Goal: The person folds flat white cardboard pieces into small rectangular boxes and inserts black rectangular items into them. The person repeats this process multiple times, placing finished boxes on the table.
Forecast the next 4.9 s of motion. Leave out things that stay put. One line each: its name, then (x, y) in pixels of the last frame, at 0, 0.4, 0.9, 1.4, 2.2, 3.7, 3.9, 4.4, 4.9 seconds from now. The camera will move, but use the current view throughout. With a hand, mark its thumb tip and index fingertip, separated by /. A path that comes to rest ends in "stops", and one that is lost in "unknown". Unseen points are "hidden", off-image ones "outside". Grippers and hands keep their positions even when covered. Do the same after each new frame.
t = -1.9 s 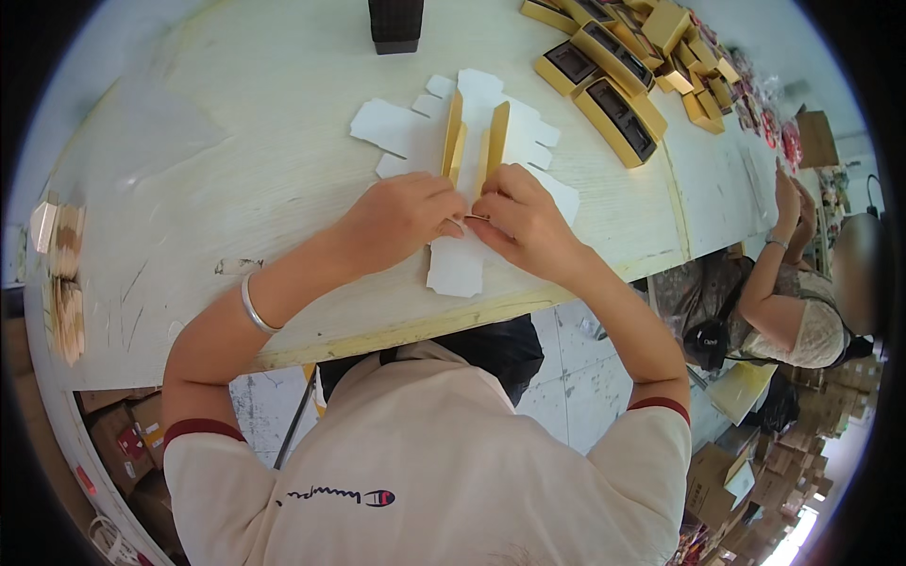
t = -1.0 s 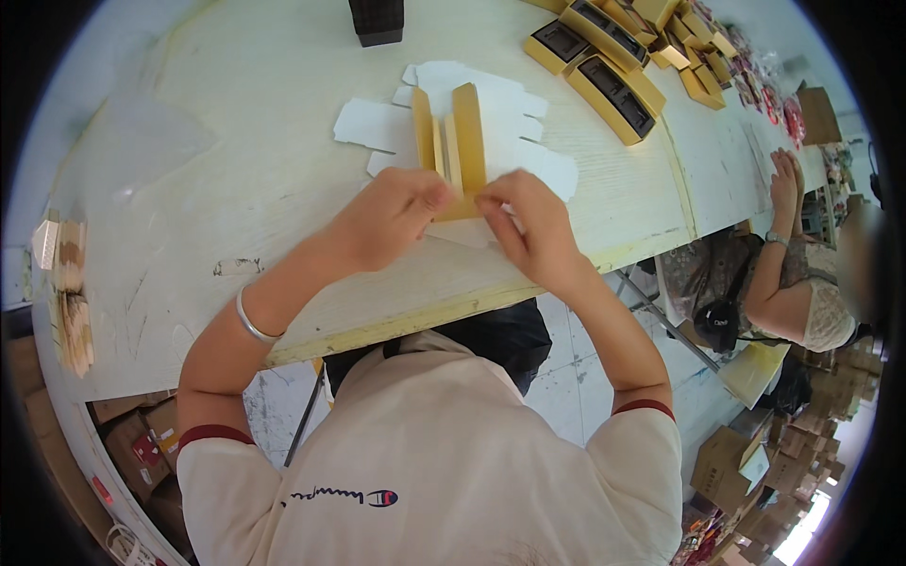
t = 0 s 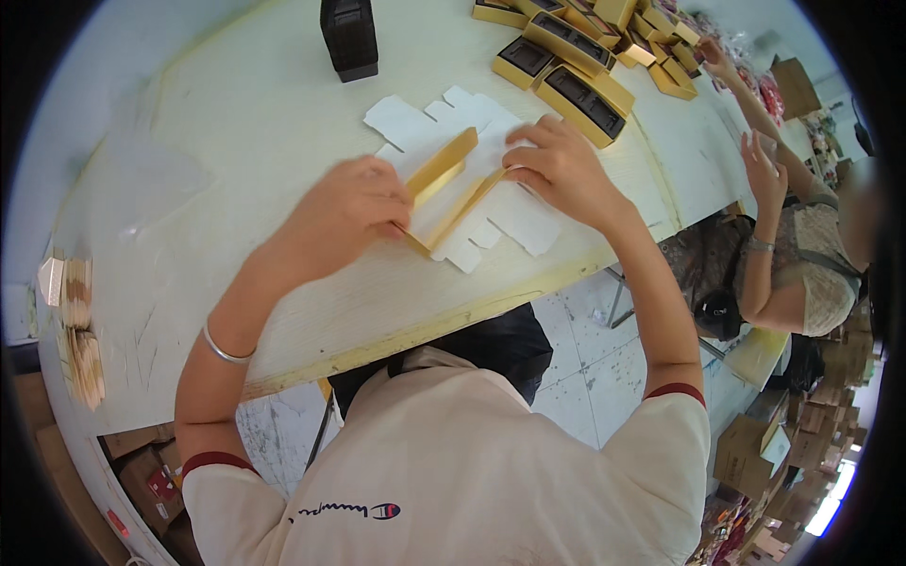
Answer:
gold and white cardboard box: (453, 191) (446, 190) (432, 182) (434, 177) (424, 182) (440, 182) (426, 176) (422, 182) (428, 200)
black plastic insert tray: hidden hidden hidden hidden hidden (346, 8) (346, 8) (353, 2) (489, 164)
left hand: (390, 229)/(407, 211) (436, 258)/(437, 236) (447, 247)/(440, 224) (432, 234)/(436, 232) (423, 233)/(436, 195) (401, 239)/(389, 231) (414, 255)/(392, 215) (382, 226)/(374, 177) (390, 243)/(392, 168)
right hand: (512, 171)/(507, 160) (491, 237)/(476, 212) (471, 228)/(476, 225) (459, 244)/(451, 209) (448, 231)/(457, 182) (474, 156)/(483, 156) (422, 62)/(444, 37) (357, 20)/(371, 12) (565, 139)/(550, 171)

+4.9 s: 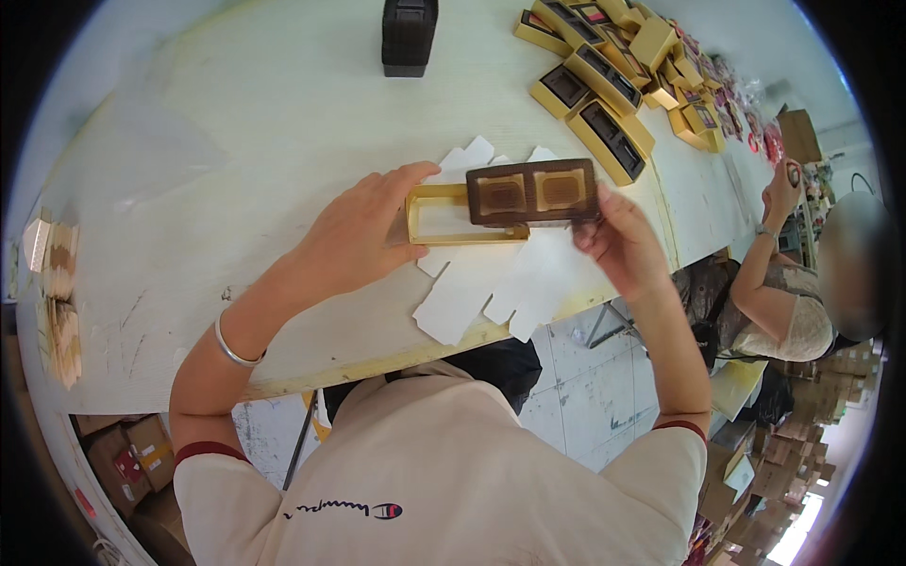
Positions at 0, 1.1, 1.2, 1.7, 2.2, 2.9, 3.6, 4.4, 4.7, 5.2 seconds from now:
gold and white cardboard box: (460, 215) (459, 219) (457, 220) (441, 216) (438, 222) (426, 220) (480, 191) (644, 49) stops
black plastic insert tray: (532, 192) (471, 212) (467, 212) (451, 212) (446, 216) (430, 216) (480, 190) (644, 45) stops
stack of flat white cardboard blanks: (495, 262) (495, 262) (495, 262) (495, 262) (495, 262) (495, 262) (495, 262) (495, 262) (452, 267) (440, 266)
left hand: (415, 253)/(428, 177) (459, 249)/(477, 189) (457, 254)/(482, 191) (462, 258)/(483, 189) (484, 260)/(481, 173) (237, 450)/(335, 406) (412, 244)/(428, 110) unknown
right hand: (604, 180)/(584, 206) (517, 254)/(501, 218) (510, 251)/(494, 220) (523, 243)/(482, 219) (468, 302)/(487, 216) (460, 282)/(455, 235) (555, 250)/(554, 159) (589, 119)/(587, 64) (512, 343)/(495, 276) (498, 335)/(477, 282)

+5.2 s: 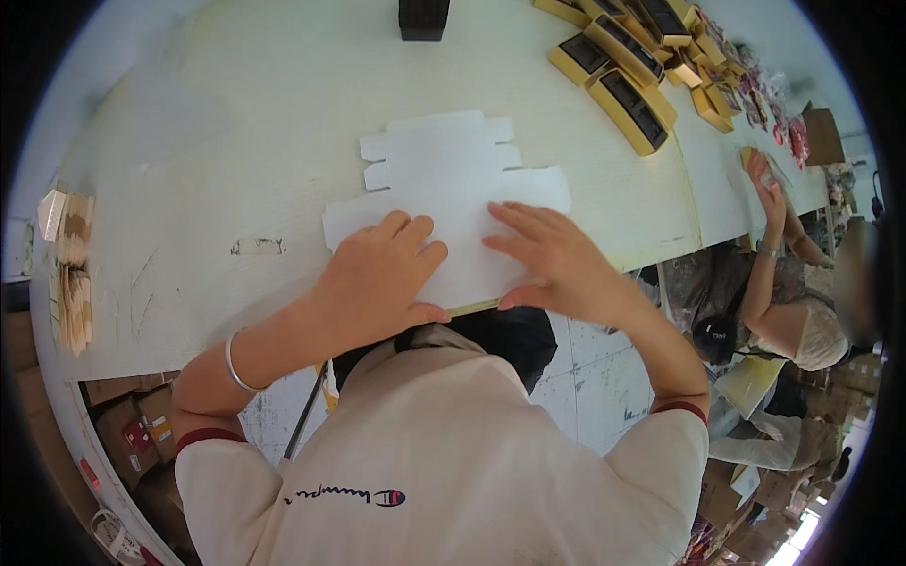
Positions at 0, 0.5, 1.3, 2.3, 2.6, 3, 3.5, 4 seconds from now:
gold and white cardboard box: (446, 209) (438, 179) (481, 59) (450, 182) (440, 172) (433, 157) (428, 167) (451, 165)
stack of flat white cardboard blanks: (446, 214) (489, 113) stops
left hand: (440, 314)/(432, 257) (418, 220)/(425, 203) (445, 204)/(425, 156) (447, 249)/(458, 200) (434, 234)/(439, 211) (433, 146)/(430, 126) (398, 147)/(426, 110) (431, 225)/(448, 197)
right hand: (510, 300)/(490, 242) (491, 235)/(483, 211) (503, 154)/(516, 145) (491, 203)/(496, 198) (493, 205)/(496, 185) (476, 188)/(474, 183) (492, 224)/(463, 207) (471, 218)/(475, 202)

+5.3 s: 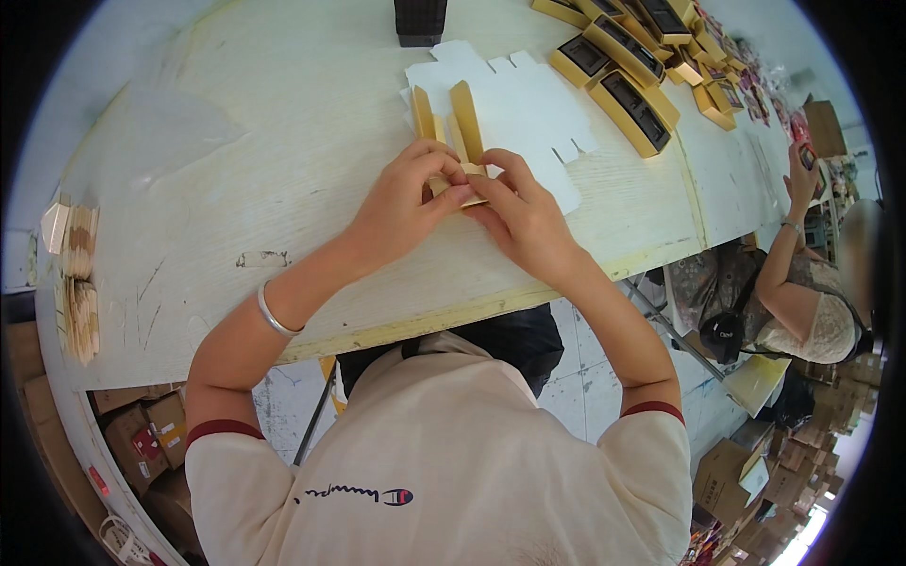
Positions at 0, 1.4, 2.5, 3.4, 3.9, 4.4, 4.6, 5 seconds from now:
gold and white cardboard box: (447, 141) (460, 183) (456, 170) (482, 171) (477, 173) (466, 166) (422, 180) (429, 175)
left hand: (462, 192)/(456, 181) (437, 248)/(434, 228) (461, 214)/(457, 173) (439, 223)/(436, 216) (457, 235)/(432, 210) (423, 224)/(412, 200) (380, 198)/(396, 135) (378, 151)/(379, 144)
right hand: (472, 210)/(470, 190) (500, 240)/(497, 226) (472, 231)/(479, 190) (504, 137)/(496, 127) (502, 136)/(513, 137) (494, 117)/(503, 89) (438, 8)/outside outside

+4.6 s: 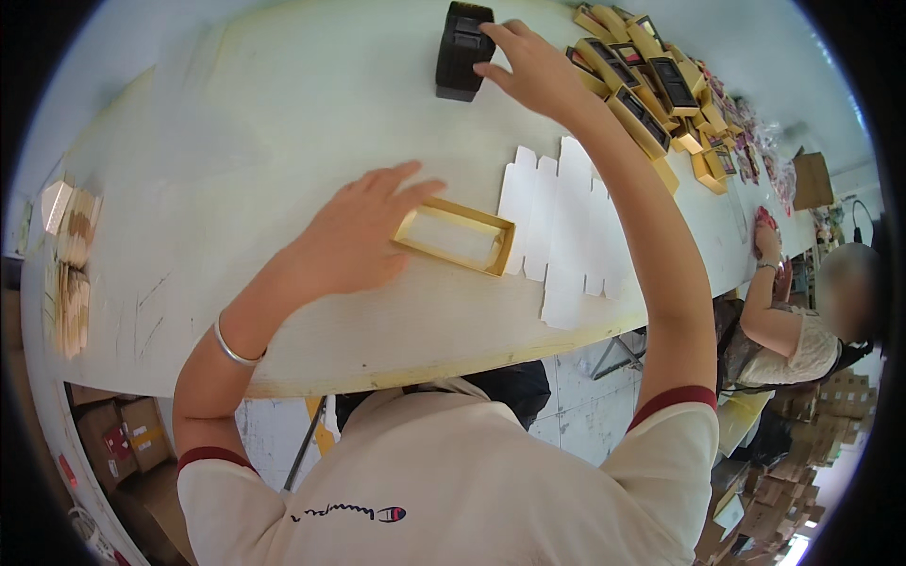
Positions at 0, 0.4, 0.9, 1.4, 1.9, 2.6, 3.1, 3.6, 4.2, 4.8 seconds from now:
gold and white cardboard box: (453, 236) (454, 229) (442, 245) (439, 241) (429, 227) (427, 231) (442, 246) (447, 247) (440, 247) (667, 91)
black plastic insert tray: (469, 30) (469, 30) (476, 28) (517, 93) (497, 273) (475, 274) (447, 240) (451, 240) (444, 240) (668, 84)
left hand: (407, 247)/(431, 188) (406, 198)/(406, 191) (416, 200)/(418, 195) (423, 185)/(413, 156) (490, 332)/(486, 166) (405, 188)/(406, 166) (424, 208)/(430, 171) (435, 262)/(454, 199) (411, 263)/(441, 201) (490, 303)/(517, 256)
right hand: (478, 64)/(483, 29) (470, 48)/(478, 46) (472, 56)/(481, 50) (581, 85)/(572, 110) (515, 159)/(517, 192) (496, 318)/(477, 259) (485, 276)/(466, 240) (472, 281)/(467, 246) (449, 287)/(454, 240) (677, 107)/(682, 87)

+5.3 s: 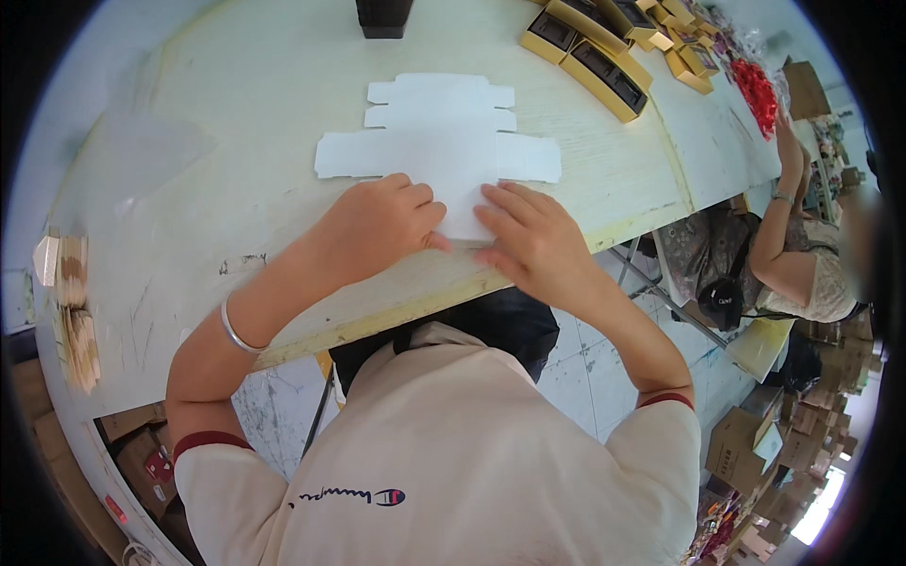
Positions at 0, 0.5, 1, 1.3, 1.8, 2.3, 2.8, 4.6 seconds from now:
gold and white cardboard box: (439, 156) (421, 169) (414, 146) (419, 92) (408, 205) (401, 173) (395, 156) (373, 179)
stack of flat white cardboard blanks: (439, 160) (428, 108) stops
left hand: (430, 244)/(430, 216) (419, 231)/(421, 210) (413, 182)/(403, 181) (418, 195)/(416, 150) (399, 170)/(402, 160) (406, 241)/(419, 196) (382, 190)/(382, 175) (398, 226)/(390, 221)
right hand: (485, 246)/(484, 216) (482, 223)/(473, 197) (460, 173)/(471, 174) (480, 164)/(491, 164) (495, 240)/(485, 227) (442, 196)/(443, 181) (433, 170)/(428, 166) (441, 240)/(413, 217)

